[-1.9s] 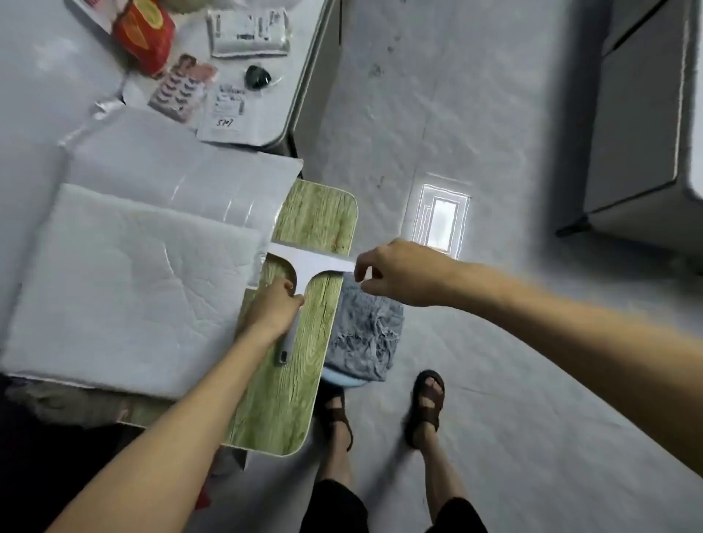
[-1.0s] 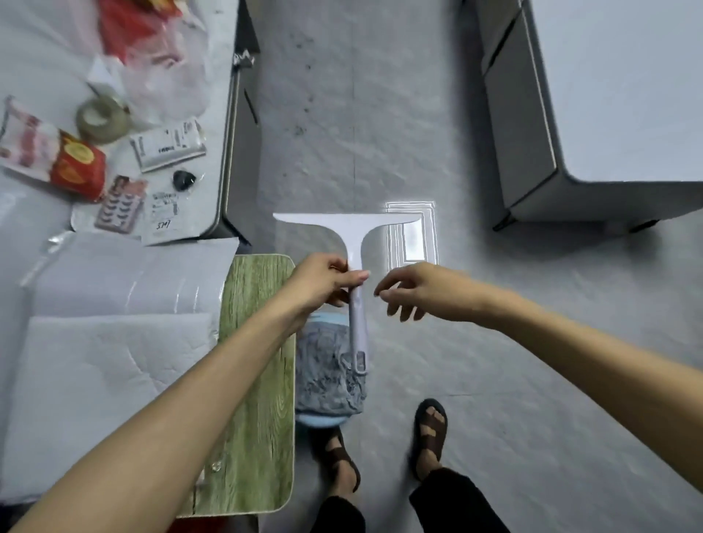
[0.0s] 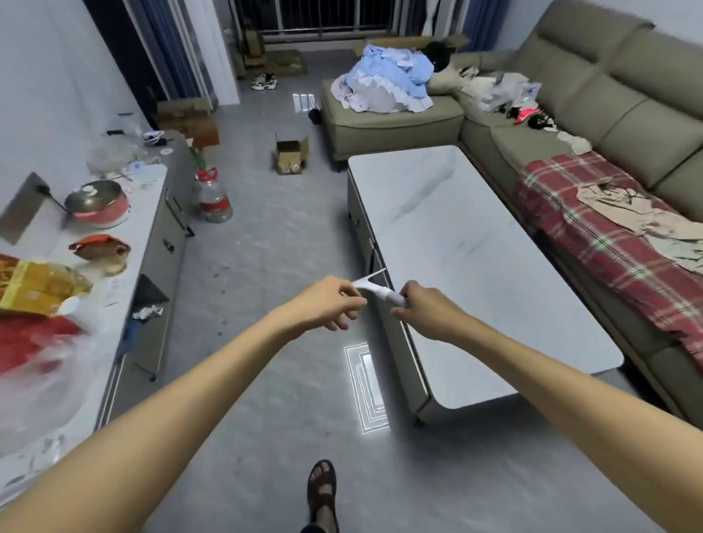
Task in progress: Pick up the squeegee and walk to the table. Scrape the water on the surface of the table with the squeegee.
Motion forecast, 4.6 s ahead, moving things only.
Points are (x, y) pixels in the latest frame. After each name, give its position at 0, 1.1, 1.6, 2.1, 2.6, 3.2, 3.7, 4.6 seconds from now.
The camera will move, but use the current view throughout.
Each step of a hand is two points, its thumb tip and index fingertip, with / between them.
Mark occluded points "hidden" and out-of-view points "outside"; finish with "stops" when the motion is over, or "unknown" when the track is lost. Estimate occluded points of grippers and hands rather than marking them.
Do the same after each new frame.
white T-shaped squeegee: (381, 291) (416, 133) (423, 121) (436, 127) (457, 132) (441, 146) (452, 149) (428, 147)
left hand: (364, 291)/(363, 297) (387, 117)/(380, 119) (397, 98)/(395, 100) (410, 116)/(409, 112) (407, 150)/(409, 147) (407, 153)/(411, 151) (405, 154)/(410, 154) (401, 146)/(406, 145)
right hand: (398, 300)/(409, 299) (422, 132)/(429, 140) (427, 120)/(424, 130) (438, 125)/(435, 132) (457, 135)/(457, 138) (442, 145)/(445, 148) (447, 151)/(454, 153) (424, 152)/(430, 149)

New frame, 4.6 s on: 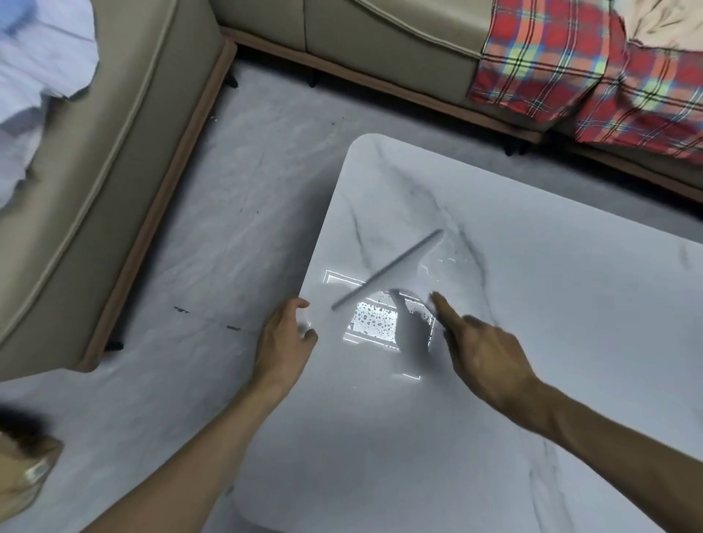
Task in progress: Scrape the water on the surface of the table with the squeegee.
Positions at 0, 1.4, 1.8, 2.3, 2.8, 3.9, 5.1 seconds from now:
white T-shaped squeegee: (415, 286) (308, 393) (433, 404) (285, 520) (336, 531) outside (373, 427)
left hand: (307, 328)/(306, 303) (269, 386)/(254, 364) (275, 423)/(256, 397) (253, 512)/(226, 476) (237, 525)/(216, 490) (308, 505)/(306, 495) (301, 478)/(292, 467)
right hand: (454, 337)/(439, 294) (377, 398)/(332, 376) (480, 422)/(449, 392) (338, 508)/(298, 496) (380, 528)/(341, 516) outside/(395, 529) (416, 428)/(384, 410)

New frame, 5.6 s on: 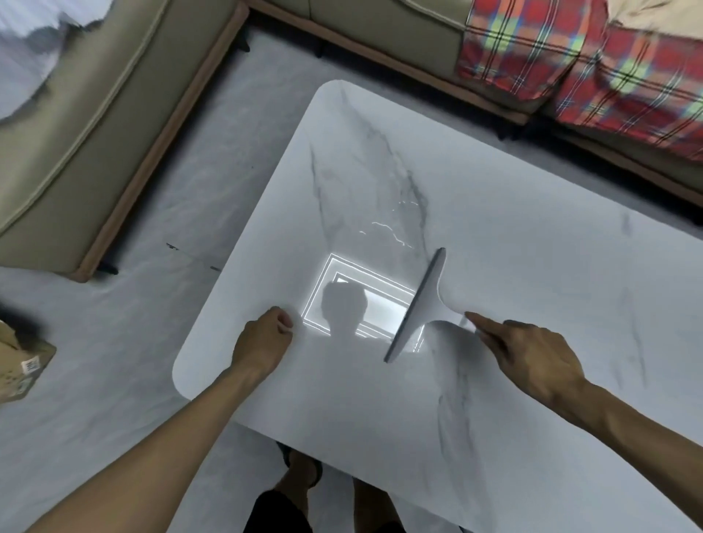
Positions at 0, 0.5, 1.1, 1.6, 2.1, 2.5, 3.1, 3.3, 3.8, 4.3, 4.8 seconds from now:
white T-shaped squeegee: (442, 313) (305, 232) (456, 168) (463, 190) (523, 148) (524, 237) (540, 230) (533, 236) (462, 208) (556, 253) (430, 258)
left hand: (280, 327)/(286, 323) (267, 259)/(270, 248) (307, 247)/(307, 239) (309, 249)/(309, 242) (341, 249)/(344, 238) (386, 267)/(383, 248) (388, 270)/(383, 253) (384, 267)/(380, 250) (351, 291)/(356, 278) (356, 338)/(360, 320) (351, 357)/(353, 343)
right hand: (480, 327)/(462, 307) (341, 230)/(323, 221) (486, 188)/(481, 177) (481, 221)/(480, 210) (524, 165)/(518, 175) (534, 259)/(533, 253) (527, 253)/(513, 262) (526, 260)/(523, 249) (475, 249)/(476, 227) (581, 289)/(577, 268) (463, 304)/(451, 267)

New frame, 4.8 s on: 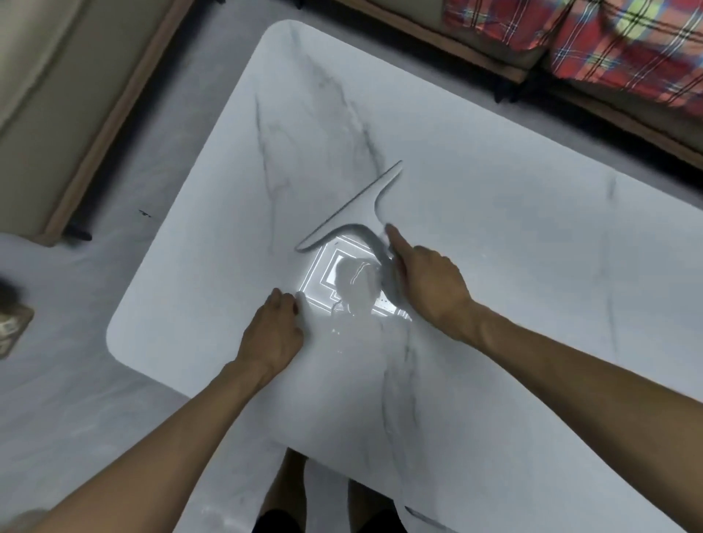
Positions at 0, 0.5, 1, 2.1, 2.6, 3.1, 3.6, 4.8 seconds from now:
white T-shaped squeegee: (369, 220) (417, 321) (267, 374) (262, 296) (475, 360) (261, 404) (465, 419) (516, 515)
left hand: (285, 326)/(290, 313) (259, 349)/(269, 333) (217, 384)/(224, 362) (181, 373)/(181, 353) (253, 368)/(262, 356) (231, 386)/(232, 373) (301, 419)/(302, 388) (327, 442)/(330, 429)
right hand: (405, 272)/(393, 231) (470, 375)/(447, 332) (354, 388)/(300, 362) (313, 316)/(286, 289) (518, 401)/(504, 367) (331, 416)/(284, 390) (533, 465)/(503, 424) outside/(539, 512)

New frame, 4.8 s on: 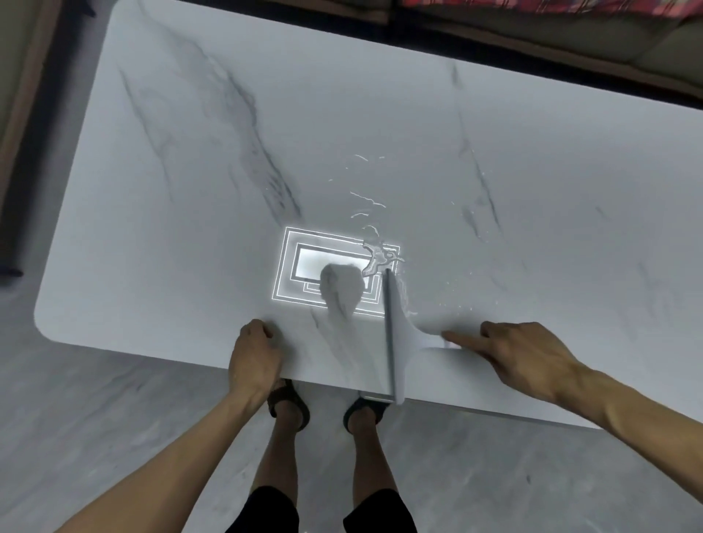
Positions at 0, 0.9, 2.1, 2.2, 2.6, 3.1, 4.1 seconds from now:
white T-shaped squeegee: (418, 340) (391, 281) (341, 194) (376, 195) (465, 179) (403, 117) (513, 158)
left hand: (260, 344)/(262, 335) (266, 316)/(268, 315) (259, 250)/(259, 246) (276, 245)/(278, 240) (332, 249)/(341, 237) (330, 231)/(341, 221) (388, 227)/(381, 218)
right hand: (485, 349)/(433, 328) (441, 293)/(413, 271) (376, 194)/(369, 197) (419, 197)/(409, 199) (497, 179)/(487, 180) (436, 141)/(420, 119) (537, 192)/(529, 165)

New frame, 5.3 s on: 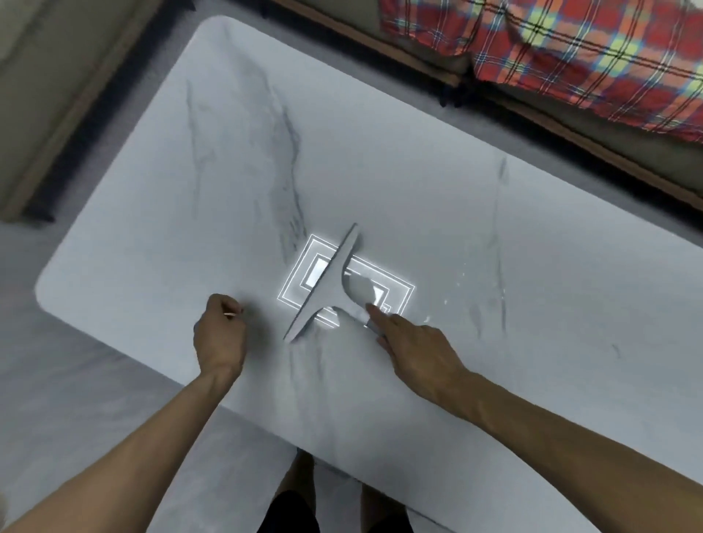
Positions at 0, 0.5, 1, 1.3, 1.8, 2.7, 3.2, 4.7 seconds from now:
white T-shaped squeegee: (342, 299) (168, 335) (394, 321) (478, 367) (488, 400) (500, 456) (326, 453) (498, 502)
left hand: (231, 320)/(237, 310) (160, 353)/(153, 343) (286, 376)/(293, 363) (330, 400)/(337, 389) (331, 414)/(325, 389) (371, 425)/(350, 410) (298, 415)/(288, 410) (371, 454)/(364, 428)
right hand: (381, 335)/(369, 298) (226, 334)/(198, 315) (434, 353)/(419, 325) (522, 411)/(508, 381) (529, 439)/(523, 444) (555, 493)/(535, 461) (358, 470)/(350, 442) (554, 514)/(528, 489)

